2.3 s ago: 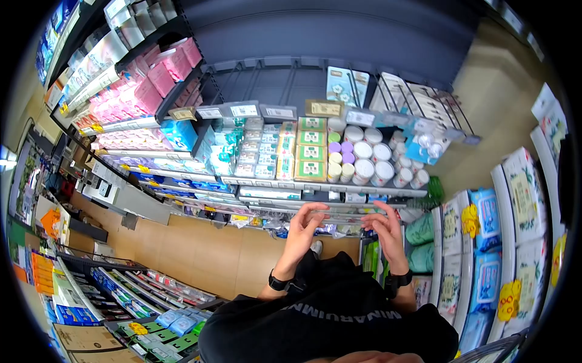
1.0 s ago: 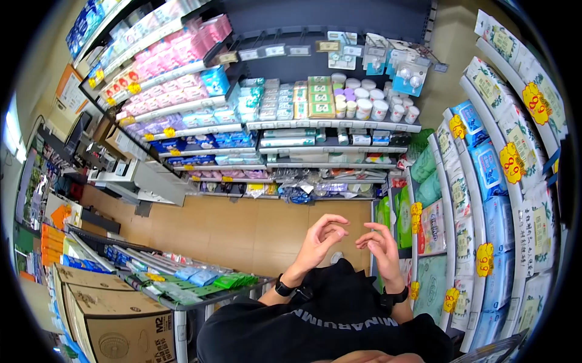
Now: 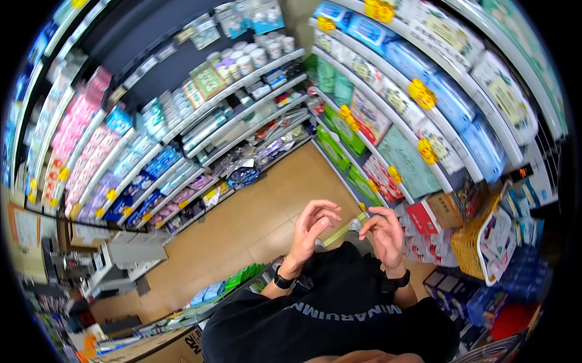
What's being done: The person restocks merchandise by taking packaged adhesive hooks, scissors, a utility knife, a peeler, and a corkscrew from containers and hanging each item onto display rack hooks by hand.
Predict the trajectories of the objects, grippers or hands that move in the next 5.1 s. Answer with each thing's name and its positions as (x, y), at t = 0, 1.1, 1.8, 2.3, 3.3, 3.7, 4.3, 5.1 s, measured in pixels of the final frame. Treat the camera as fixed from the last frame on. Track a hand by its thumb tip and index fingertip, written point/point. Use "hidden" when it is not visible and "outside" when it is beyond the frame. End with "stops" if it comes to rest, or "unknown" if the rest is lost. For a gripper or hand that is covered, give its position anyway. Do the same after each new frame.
white adhesive hook pack: (497, 236) (497, 236) (499, 234) (498, 235) (475, 210) (425, 208) (327, 225) (326, 195)
left hand: (327, 219)/(333, 205) (492, 252)/(493, 247) (495, 258)/(497, 247) (494, 254)/(496, 245) (479, 226)/(478, 220) (427, 237)/(424, 230) (318, 264)/(317, 256) (314, 224)/(316, 217)
right hand: (379, 231)/(372, 207) (498, 271)/(501, 263) (501, 258)/(499, 256) (501, 260)/(500, 257) (489, 251)/(489, 246) (461, 240)/(457, 220) (368, 255)/(357, 231) (361, 209)/(354, 190)

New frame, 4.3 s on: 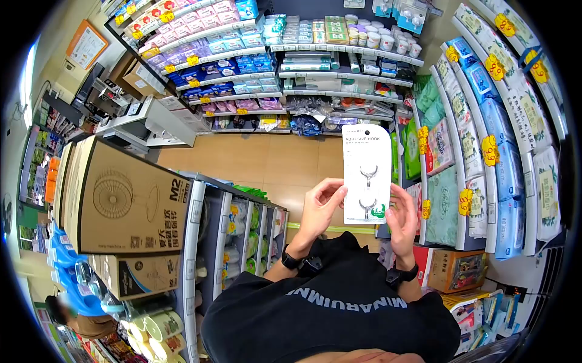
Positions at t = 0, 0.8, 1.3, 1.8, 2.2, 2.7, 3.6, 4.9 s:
white adhesive hook pack: (367, 174) (384, 149) (405, 148) (400, 142) (410, 138) (413, 144) (417, 147) (412, 155)
left hand: (346, 189)/(348, 184) (363, 159)/(367, 157) (394, 161)/(393, 151) (403, 159)/(396, 145) (396, 151)/(394, 142) (397, 153)/(397, 146) (399, 153)/(400, 147) (399, 155)/(393, 149)
right hand: (388, 211)/(393, 185) (404, 174)/(408, 157) (412, 172)/(417, 154) (405, 166)/(402, 147) (422, 156)/(426, 142) (431, 165)/(430, 151) (431, 168)/(433, 154) (429, 168)/(420, 164)

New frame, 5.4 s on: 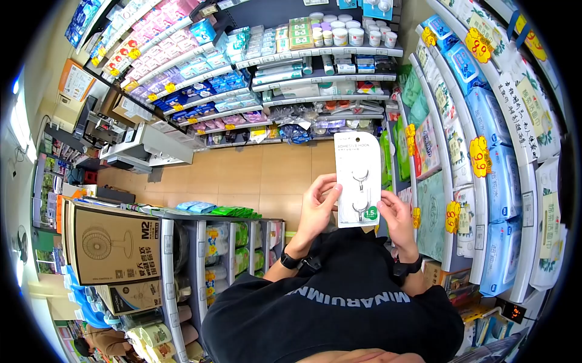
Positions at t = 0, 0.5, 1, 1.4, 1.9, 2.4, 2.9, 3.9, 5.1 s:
white adhesive hook pack: (358, 180) (348, 125) (333, 50) (334, 33) (347, 19) (353, 7) (357, 5) outside outside
left hand: (340, 187)/(340, 176) (331, 135)/(331, 128) (318, 66)/(320, 61) (320, 46)/(321, 43) (334, 29)/(337, 27) (343, 16)/(342, 13) (347, 15)/(346, 12) (339, 6)/(338, 7) (330, 22)/(330, 20)
right hand: (378, 203)/(373, 194) (371, 165)/(368, 156) (355, 82)/(354, 77) (350, 58)/(349, 56) (361, 42)/(360, 41) (368, 26)/(366, 24) (372, 24)/(371, 22) (374, 18)/(373, 16) (357, 24)/(355, 21)

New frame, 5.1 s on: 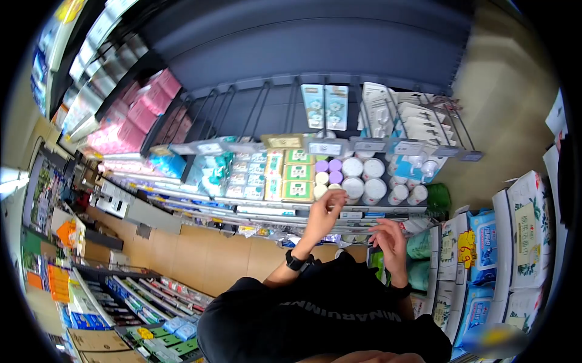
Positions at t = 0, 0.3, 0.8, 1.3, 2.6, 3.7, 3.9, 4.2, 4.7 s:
left hand: (343, 202)/(343, 194) (307, 248)/(311, 238) (289, 293)/(292, 280) (296, 337)/(299, 326) outside unknown
right hand: (379, 234)/(378, 221) (332, 267)/(333, 249) (312, 315)/(317, 297) (321, 358)/(326, 343) outside unknown

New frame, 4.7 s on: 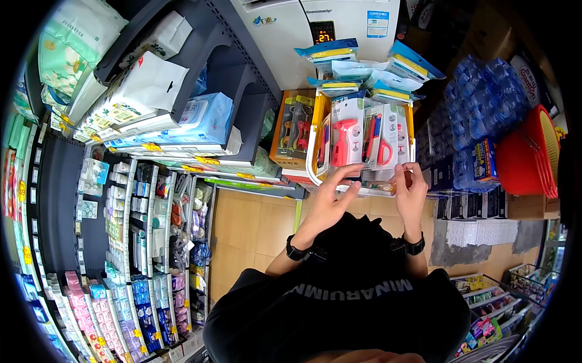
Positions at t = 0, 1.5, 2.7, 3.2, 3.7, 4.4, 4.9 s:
red-handled scissors pack: (385, 140) (314, 154) (185, 304) (190, 305) (198, 306) (194, 301) (196, 301)
left hand: (359, 186)/(361, 166) (296, 187)/(293, 173) (190, 327)/(184, 321) (193, 330)/(187, 323) (198, 325)/(191, 310) (193, 324)/(188, 318) (193, 326)/(189, 319)
right hand: (398, 167)/(397, 168) (357, 183)/(349, 179) (190, 317)/(177, 304) (195, 320)/(185, 306) (201, 331)/(192, 314) (199, 307)/(191, 301) (201, 306)/(193, 300)

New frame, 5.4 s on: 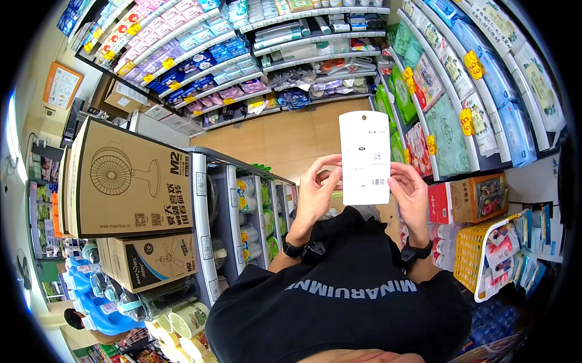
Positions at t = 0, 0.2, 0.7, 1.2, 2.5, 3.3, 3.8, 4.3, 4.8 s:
red-handled scissors pack: (366, 158) (364, 158) (360, 167) (361, 161) (355, 37) (329, 15) outside outside outside
left hand: (341, 169)/(342, 158) (341, 170)/(341, 158) (358, 180)/(355, 162) (342, 171)/(341, 159) (342, 44)/(336, 40) (320, 20)/(316, 20) outside outside outside

